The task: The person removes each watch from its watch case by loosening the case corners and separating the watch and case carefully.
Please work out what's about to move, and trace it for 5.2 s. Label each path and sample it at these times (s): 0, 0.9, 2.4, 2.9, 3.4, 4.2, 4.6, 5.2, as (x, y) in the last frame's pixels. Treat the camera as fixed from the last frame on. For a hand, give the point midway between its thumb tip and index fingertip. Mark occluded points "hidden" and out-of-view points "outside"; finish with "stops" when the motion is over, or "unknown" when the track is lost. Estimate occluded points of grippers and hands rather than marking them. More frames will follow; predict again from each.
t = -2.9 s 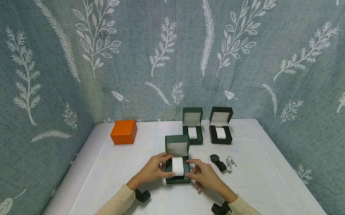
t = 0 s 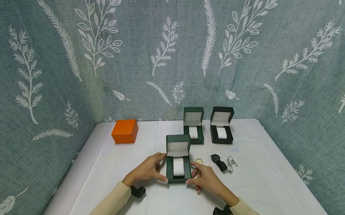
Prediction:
green watch box: (178, 159) (169, 142) (168, 128) stops
white watch cushion: (178, 167) (169, 150) (168, 135) stops
left hand: (164, 165) (156, 150) (156, 135) (156, 136) (154, 147) (163, 162) (149, 150) (114, 127)
right hand: (183, 170) (173, 153) (171, 138) (171, 137) (177, 142) (184, 160) (175, 158) (153, 152)

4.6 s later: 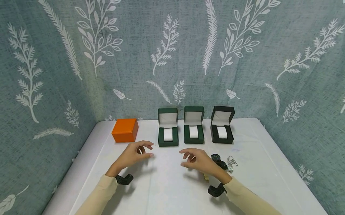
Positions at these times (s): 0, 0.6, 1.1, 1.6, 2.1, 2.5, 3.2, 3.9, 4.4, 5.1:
orange watch box: (125, 130) (125, 130) (125, 130) (125, 130) (126, 130) (127, 130) (129, 134) (128, 134) (128, 135) (132, 143)
left hand: (149, 149) (114, 126) (107, 124) (110, 126) (112, 132) (112, 132) (114, 134) (116, 135) (116, 137) (121, 144)
right hand: (176, 157) (153, 151) (139, 148) (135, 143) (130, 142) (131, 140) (134, 140) (133, 139) (134, 140) (138, 146)

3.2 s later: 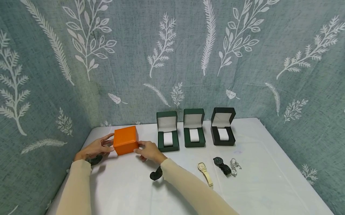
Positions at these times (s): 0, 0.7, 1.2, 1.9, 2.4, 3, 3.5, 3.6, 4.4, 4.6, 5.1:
orange watch box: (126, 140) (125, 140) (125, 142) (130, 149) (148, 161) (163, 170) (167, 173) stops
left hand: (111, 141) (113, 141) (113, 143) (119, 151) (134, 161) (147, 170) (152, 171) (152, 171) stops
right hand: (132, 146) (131, 145) (132, 146) (136, 153) (154, 167) (169, 176) (173, 179) (173, 180) (174, 182) (174, 178) (172, 171)

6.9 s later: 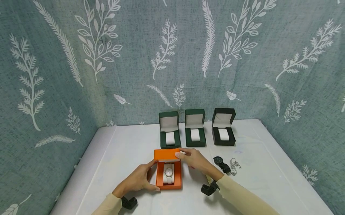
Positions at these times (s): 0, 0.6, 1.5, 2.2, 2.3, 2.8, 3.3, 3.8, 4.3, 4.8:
left hand: (156, 171) (155, 172) (155, 172) (155, 172) (155, 172) (154, 171) (157, 169) (162, 172) stops
right hand: (172, 150) (173, 146) (175, 148) (172, 171) stops

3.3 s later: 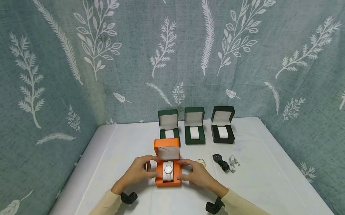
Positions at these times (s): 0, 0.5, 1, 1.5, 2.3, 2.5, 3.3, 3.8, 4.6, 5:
left hand: (157, 167) (162, 170) (163, 170) (162, 171) (162, 171) (163, 170) (162, 169) (162, 169) (163, 167) (165, 168)

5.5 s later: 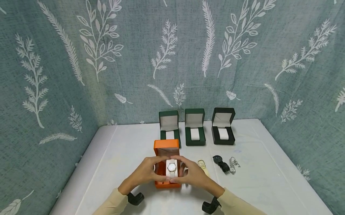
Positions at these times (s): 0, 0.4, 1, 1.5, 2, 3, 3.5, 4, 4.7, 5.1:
white-strap wristwatch: (172, 168) (172, 167) (173, 167) (175, 168) (175, 167) (177, 168) (184, 167) (187, 168) stops
left hand: (167, 168) (167, 167) (167, 167) (168, 168) (167, 167) (167, 168) (162, 165) stops
right hand: (166, 168) (166, 168) (167, 167) (168, 169) (168, 167) (171, 168) (178, 167) (182, 167) stops

